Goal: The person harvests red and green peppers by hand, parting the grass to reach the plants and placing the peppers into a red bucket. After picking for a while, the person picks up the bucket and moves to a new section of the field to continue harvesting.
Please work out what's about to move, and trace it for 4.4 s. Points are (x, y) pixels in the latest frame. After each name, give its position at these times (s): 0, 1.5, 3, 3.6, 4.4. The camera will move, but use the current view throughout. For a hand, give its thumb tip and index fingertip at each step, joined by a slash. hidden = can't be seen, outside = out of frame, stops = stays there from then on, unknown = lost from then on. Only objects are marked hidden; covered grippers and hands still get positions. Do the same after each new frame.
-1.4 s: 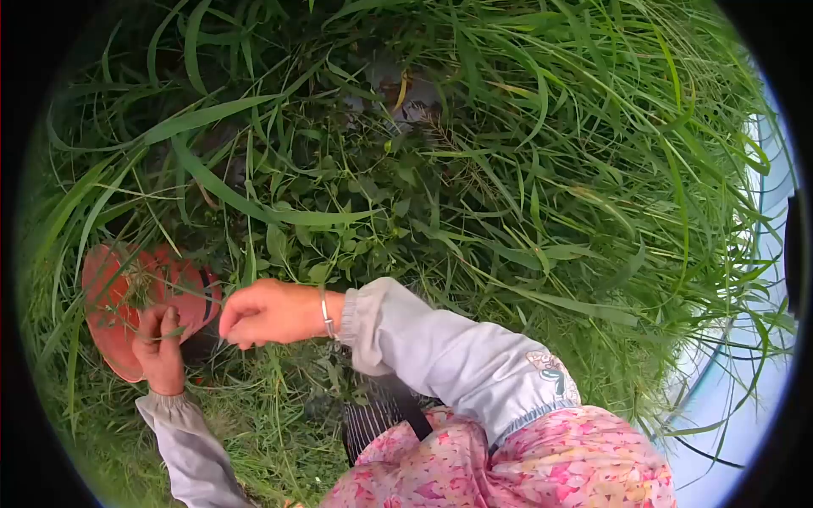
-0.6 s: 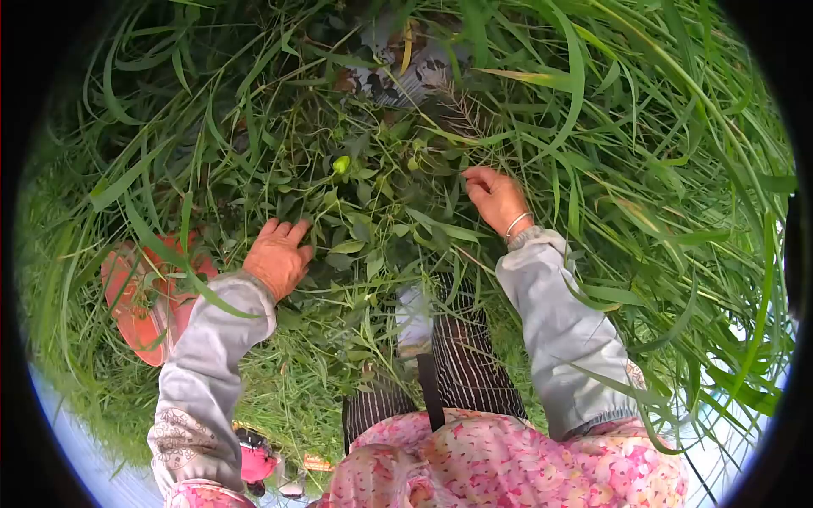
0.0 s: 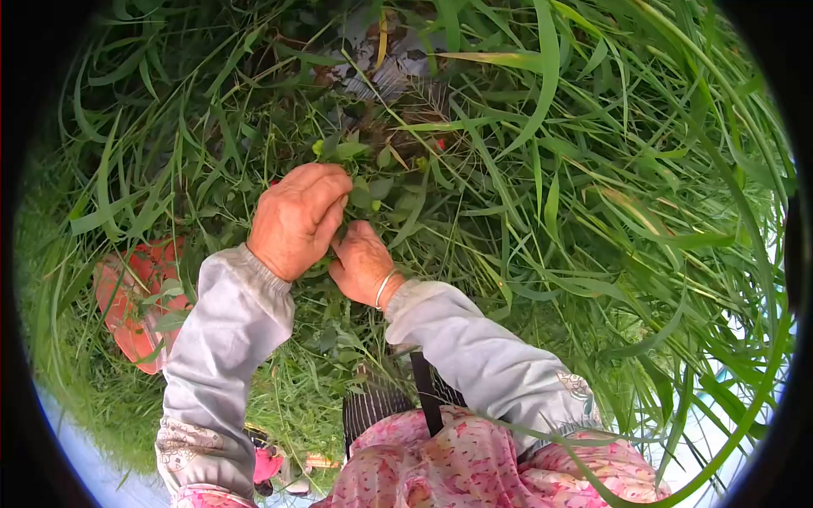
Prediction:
small red pepper: (440, 145) (414, 226) hidden hidden hidden
small red pepper: hidden hidden (256, 182) (256, 182) (332, 127)
left hand: (339, 205)/(349, 186) (309, 237)/(321, 201) (379, 231)/(345, 188) (395, 201)/(395, 172) (340, 133)/(344, 117)
right hand: (341, 266)/(333, 234) (409, 233)/(416, 226) (418, 200)/(371, 153) (411, 115)/(406, 115) (438, 74)/(415, 70)

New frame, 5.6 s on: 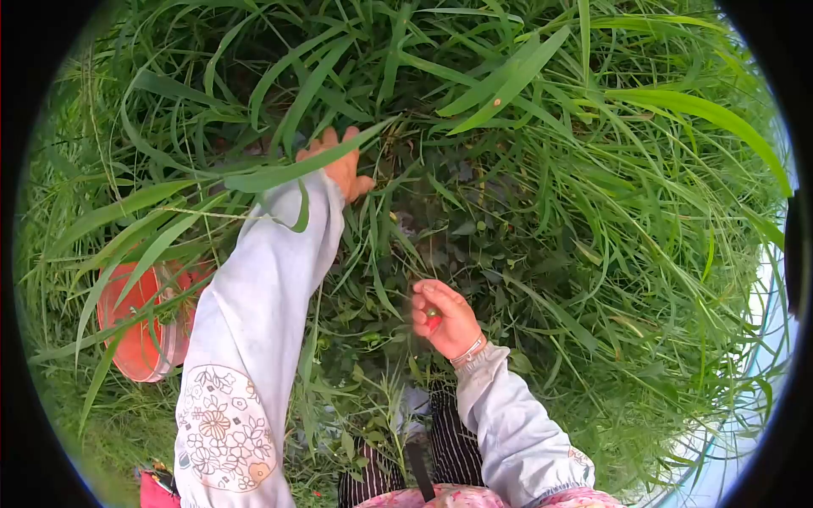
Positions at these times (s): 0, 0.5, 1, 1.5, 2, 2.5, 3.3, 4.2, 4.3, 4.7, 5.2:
small red pepper: (433, 324) (440, 377) hidden hidden hidden hidden hidden hidden hidden hidden hidden
left hand: (362, 181)/(346, 129) (430, 313)/(423, 303) (454, 386)/(459, 370) (391, 369)/(393, 345) (198, 155)/(187, 130) (200, 186)/(196, 171) (426, 95)/(430, 71) (406, 98)/(413, 90) (379, 107)/(376, 99) (425, 202)/(423, 197) (399, 203)/(388, 183)
right hand: (429, 289)/(420, 287) (438, 334)/(431, 330) (454, 341)/(451, 326) (365, 207)/(369, 198) (309, 136)/(303, 128) (340, 30)/(352, 29) (558, 70)/(564, 68) (507, 119)/(515, 121) (526, 139)/(525, 136) (431, 80)/(403, 58) (447, 167)/(438, 167)

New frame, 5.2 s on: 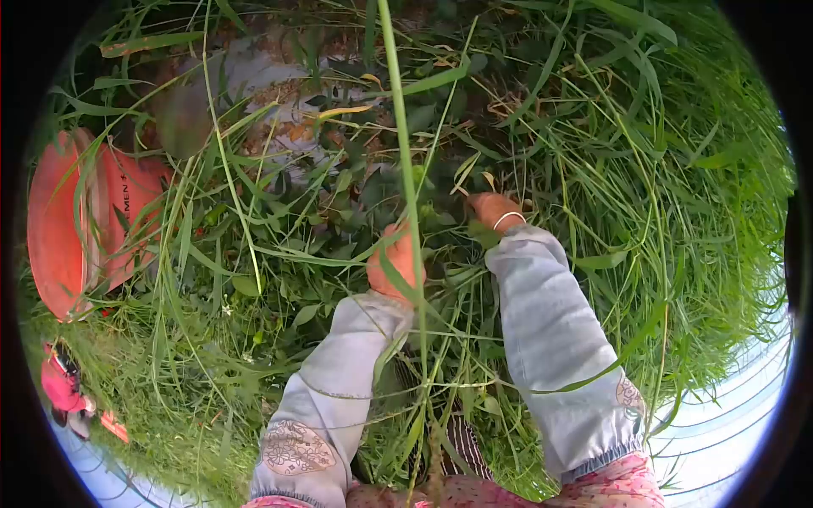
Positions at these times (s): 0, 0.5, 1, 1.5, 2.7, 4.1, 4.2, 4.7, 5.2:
handful of green peppers: hidden hidden hidden hidden hidden (400, 154) (400, 154) (391, 159) (365, 190)
left hand: (410, 244)/(411, 216) (409, 264)/(411, 235) (389, 303)/(404, 276) (423, 157)/(425, 132) (473, 238)/(477, 232) (371, 180)/(357, 158) (368, 180)/(353, 174) (386, 175)/(372, 161) (370, 196)/(369, 204)
right hand: (476, 217)/(465, 207) (415, 186)/(408, 193) (408, 219)/(409, 221) (432, 238)/(441, 231) (425, 145)/(427, 144) (421, 192)/(408, 170) (422, 196)/(409, 171) (422, 200)/(410, 173) (421, 193)/(416, 178)

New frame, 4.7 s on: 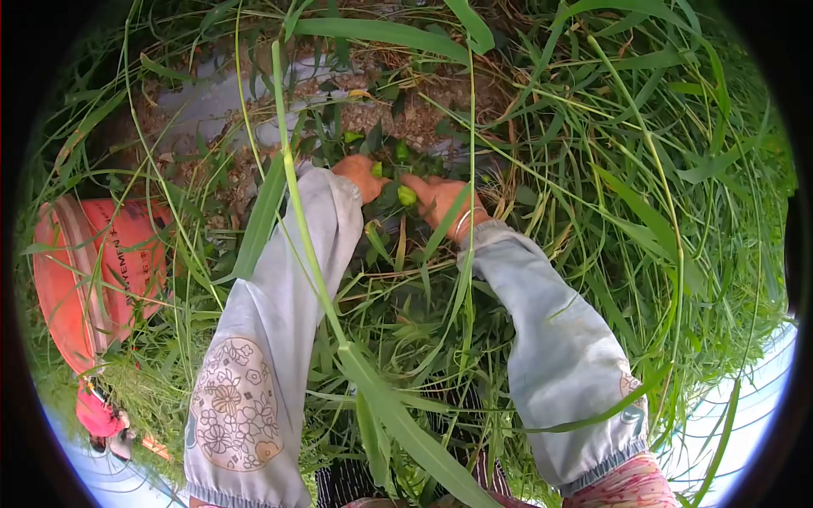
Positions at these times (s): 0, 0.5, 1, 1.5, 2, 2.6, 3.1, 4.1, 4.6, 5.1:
handful of green peppers: (377, 169) (326, 231) (342, 224) (357, 217) (371, 155) (359, 166) (349, 174) hidden hidden hidden
left hand: (383, 183)/(366, 168) (357, 218)/(358, 226) (387, 197)/(371, 192) (371, 216)/(364, 199) (375, 140)/(381, 129) (410, 220)/(406, 203) (369, 185)/(375, 169) (387, 175)/(385, 152) (389, 144)/(371, 122) (377, 145)/(365, 125)
right hand: (427, 207)/(408, 178) (424, 200)/(416, 183) (424, 205)/(414, 188) (419, 207)/(412, 190) (417, 194)/(423, 190) (420, 208)/(419, 194) (428, 218)/(413, 202) (443, 180)/(448, 165) (435, 172)/(446, 159) (438, 167)/(442, 167)

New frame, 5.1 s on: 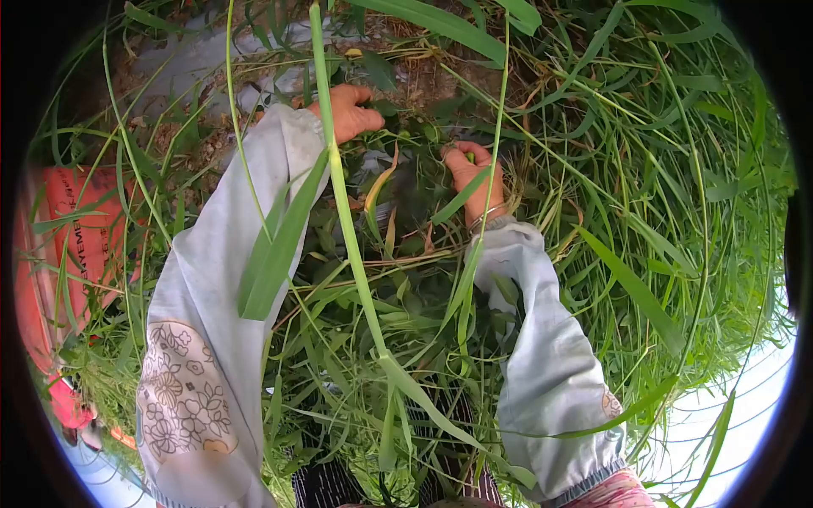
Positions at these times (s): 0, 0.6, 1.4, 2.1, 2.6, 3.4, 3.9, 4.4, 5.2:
small red pepper: hidden (475, 183) (469, 233) hidden hidden hidden hidden hidden hidden
handful of green peppers: hidden hidden (274, 146) hidden (92, 407) hidden hidden hidden hidden
single green pepper: (469, 156) (468, 168) (460, 174) hidden hidden hidden hidden hidden hidden
left hand: (376, 120)/(362, 98) (375, 200)/(390, 173) (233, 175)/(220, 140) unknown
right hand: (444, 150)/(448, 151) (468, 139)/(460, 138) (483, 142)/(441, 116) unknown

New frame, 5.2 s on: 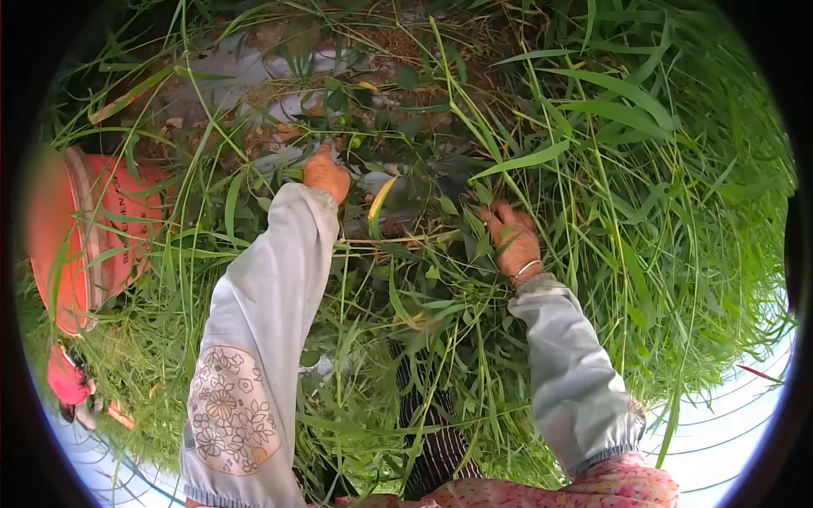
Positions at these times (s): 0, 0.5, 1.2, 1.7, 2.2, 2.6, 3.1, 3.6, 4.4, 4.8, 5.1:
red plastic bucket: (91, 232) (91, 232) (91, 232) (91, 232) (91, 232) (88, 232) (113, 205) (77, 248) (102, 309) (97, 305) (97, 301)
left hand: (338, 161)/(338, 158) (492, 261)/(480, 223) (464, 261)/(464, 243) (209, 17)/outside (184, 222)/(184, 190) (64, 331)/(75, 331) (89, 312)/(103, 303) (61, 364)/(69, 350) (96, 396)/(102, 387) stops
right hand: (506, 241)/(483, 212) (526, 238)/(511, 215) (454, 195)/(443, 177) (391, 240)/(387, 215) (371, 305)/(366, 280) (354, 372)/(353, 352) (394, 421)/(386, 406) (242, 474)/(243, 449) unknown

